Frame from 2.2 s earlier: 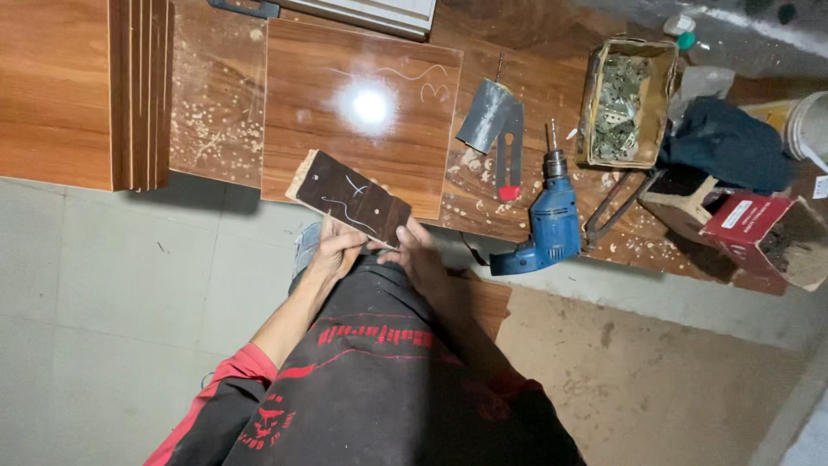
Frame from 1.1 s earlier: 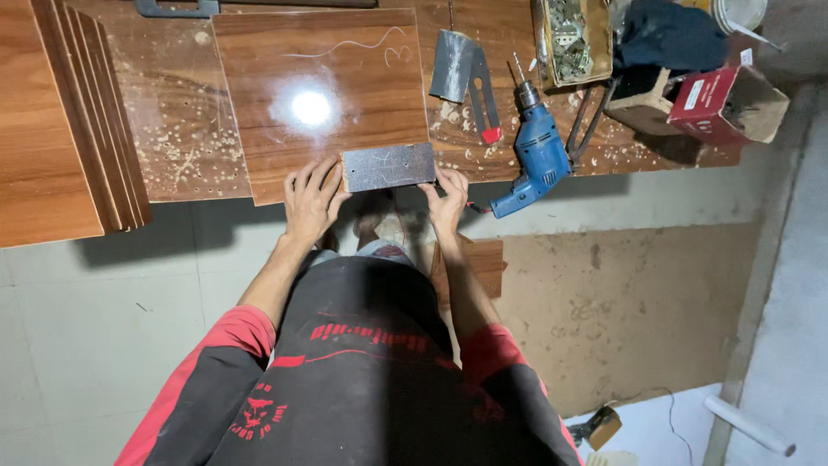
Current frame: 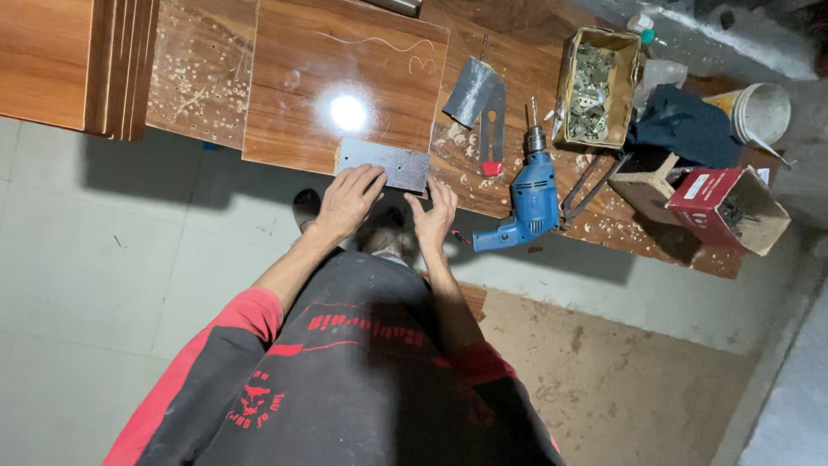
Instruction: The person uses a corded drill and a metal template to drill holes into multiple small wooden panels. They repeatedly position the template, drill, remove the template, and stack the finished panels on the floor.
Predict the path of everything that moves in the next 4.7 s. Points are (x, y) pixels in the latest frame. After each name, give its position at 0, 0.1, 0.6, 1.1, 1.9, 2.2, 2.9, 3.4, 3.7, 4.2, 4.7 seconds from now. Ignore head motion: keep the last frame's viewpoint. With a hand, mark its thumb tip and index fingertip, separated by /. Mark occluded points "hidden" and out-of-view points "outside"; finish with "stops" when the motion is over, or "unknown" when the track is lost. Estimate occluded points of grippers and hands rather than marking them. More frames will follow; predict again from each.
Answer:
blue corded drill: (534, 197) (534, 197) (534, 197) (534, 197) (534, 197) (537, 205) (584, 213) (459, 186) (453, 171) (427, 158) (430, 154)
right hand: (406, 196)/(430, 178) (407, 197)/(430, 178) (414, 201)/(431, 183) (416, 202)/(432, 184) (468, 232)/(507, 223) (511, 226)/(513, 230) (585, 293)/(581, 248) (509, 234)/(498, 207) (500, 217)/(491, 185) (479, 185)/(442, 157) (484, 186)/(455, 153)

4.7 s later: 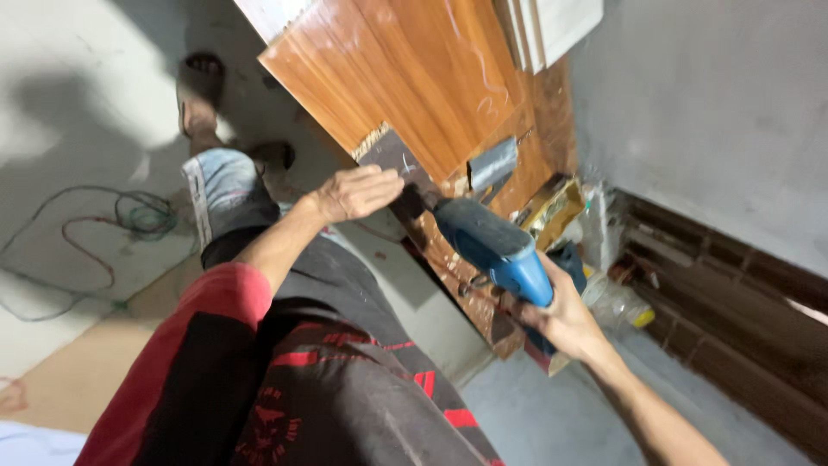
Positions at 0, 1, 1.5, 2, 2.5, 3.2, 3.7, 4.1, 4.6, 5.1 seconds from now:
dark rectangular drilling template: (399, 171) (408, 181) (405, 177) (420, 101) (413, 55) stops
blue corded drill: (493, 249) (474, 224) (474, 221) (511, 299) (511, 286) (492, 266) (486, 257) (488, 255) (473, 251) (469, 258)
left hand: (384, 195)/(398, 191) (388, 208)/(407, 199) (392, 203)/(409, 196) (410, 135)/(422, 124) (367, 133)/(375, 116) (540, 283)/(533, 274) (529, 272)/(520, 267) (501, 270)/(507, 255) (412, 138)/(414, 115) (402, 124)/(400, 112)
right hand: (522, 313)/(507, 260) (492, 292)/(493, 226) (502, 288)/(489, 230) (505, 351)/(503, 311) (493, 331)/(493, 295) (478, 320)/(493, 283) (478, 322)/(487, 297) (475, 312)/(477, 276) (482, 307)/(483, 252) (480, 314)/(481, 255)

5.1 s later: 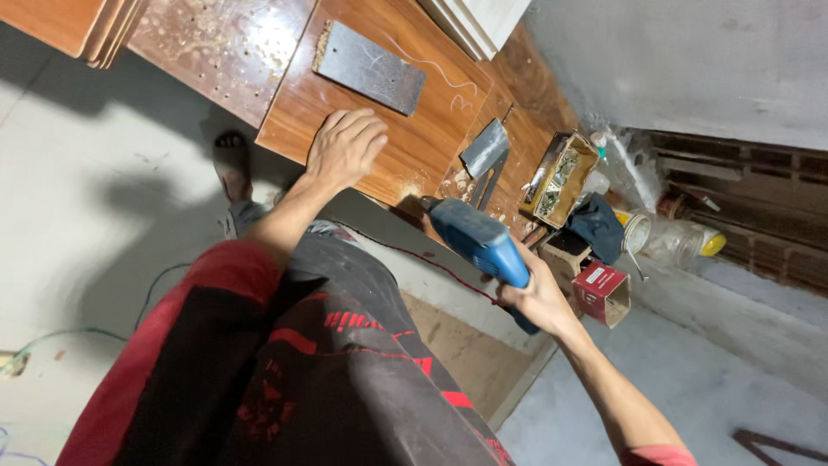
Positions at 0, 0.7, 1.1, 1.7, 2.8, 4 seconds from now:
blue corded drill: (476, 239) (444, 216) (424, 198) (409, 176) (592, 274) (533, 260)
left hand: (384, 132)/(380, 121) (380, 125)/(382, 116) (466, 235)/(471, 193) (466, 214)/(461, 206) (391, 125)/(392, 114) (421, 219)/(441, 177)
right hand: (506, 292)/(493, 234) (485, 281)/(472, 231) (473, 275)/(464, 235) (465, 271)/(461, 224) (530, 312)/(514, 235) (484, 268)/(473, 270)

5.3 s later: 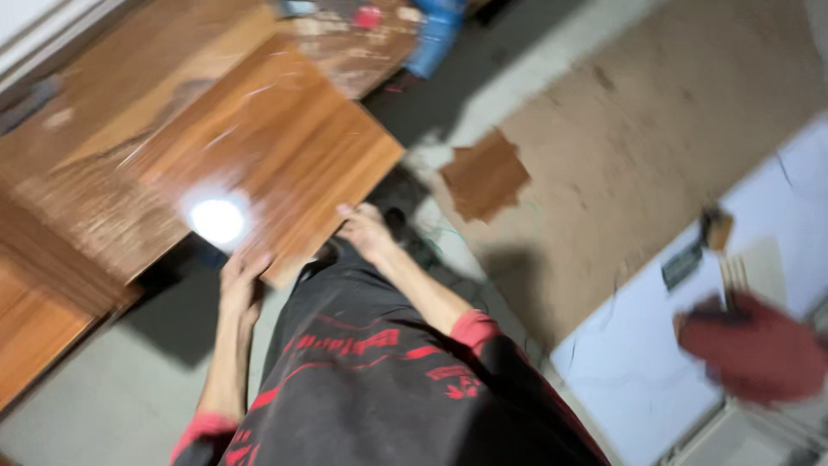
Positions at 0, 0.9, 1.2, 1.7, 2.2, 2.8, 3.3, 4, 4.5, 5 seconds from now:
glossy wooden panel marked 3: (265, 158) (491, 224) (510, 200) (486, 185) stops
glossy wooden panel marked 2: (32, 330) (32, 330) (32, 330) (32, 330) (32, 330) (2, 326) outside outside (180, 234) (276, 166)
left hand: (269, 264)/(259, 248) (327, 290)/(306, 257) (315, 325)/(297, 296) (301, 322)/(285, 306) (191, 368)/(183, 364) (26, 465)/outside (72, 444)/outside outside (166, 362)/(169, 362) (249, 264)/(252, 260)
right hand: (341, 207)/(335, 205) (504, 281)/(502, 265) (511, 279)/(506, 270) (414, 290)/(402, 286) (360, 262)/(355, 245) (182, 308)/(174, 273) (174, 304)/(142, 266) (146, 301)/(148, 287) (348, 222)/(341, 214) (415, 114)/(419, 110)

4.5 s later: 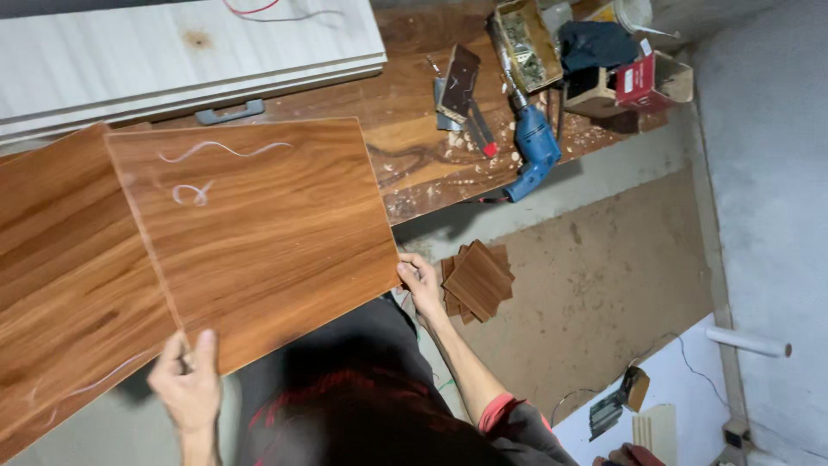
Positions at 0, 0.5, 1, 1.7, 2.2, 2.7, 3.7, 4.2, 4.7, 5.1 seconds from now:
glossy wooden panel marked 2: (259, 233) (342, 208) (349, 200) (359, 199) (362, 204) (362, 213) stops
slotted metal blade with red end: (479, 128) (479, 128) (490, 136) (477, 258) (473, 259) (459, 217) (451, 142) (456, 229) (432, 126) (447, 131)
left hand: (206, 340)/(204, 343) (299, 278)/(298, 277) (311, 266)/(283, 261) (464, 238)/(463, 237) (368, 148)/(357, 129) (379, 150)/(377, 144) (379, 142)/(375, 137) (344, 169)/(326, 165) (320, 207)/(295, 200) (318, 206)/(291, 198)
right hand: (400, 266)/(394, 258) (475, 200)/(477, 199) (481, 146)/(498, 138) (461, 277)/(475, 249) (456, 270)/(476, 247) (447, 229)/(461, 207) (436, 147)/(453, 126) (443, 237)/(454, 212) (420, 138)/(425, 110) (439, 154)/(430, 125)

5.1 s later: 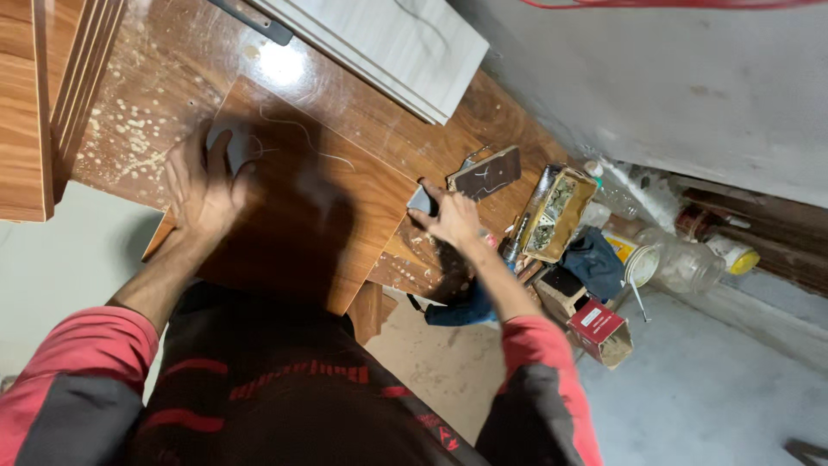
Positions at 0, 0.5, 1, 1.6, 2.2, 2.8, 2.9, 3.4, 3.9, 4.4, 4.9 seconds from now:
glossy wooden panel marked 2: (285, 207) (285, 207) (285, 207) (285, 207) (285, 207) (358, 188) (355, 182) (364, 170) (322, 144) (338, 139) (356, 142)
slotted metal blade with red end: (433, 207) (322, 153) (228, 161) (217, 212) (225, 227) (190, 334) (225, 329) (157, 294) (465, 264) (465, 277) (465, 277)
left hand: (247, 167)/(221, 136) (258, 189)/(227, 159) (320, 263)/(325, 244) (352, 267)/(343, 264) (333, 268)/(319, 255) (356, 248)/(335, 233) (357, 254)/(347, 236) (353, 247)/(342, 233) (327, 254)/(318, 252) (258, 230)/(225, 177) (263, 224)/(248, 177)
right hand: (409, 214)/(425, 178) (309, 167)/(307, 118) (286, 167)/(244, 125) (301, 210)/(242, 204) (311, 224)/(283, 198) (276, 274)/(263, 229) (293, 285)/(287, 248) (211, 240)/(211, 197) (457, 224)/(489, 217) (430, 169)/(472, 154) (403, 198)/(432, 188)

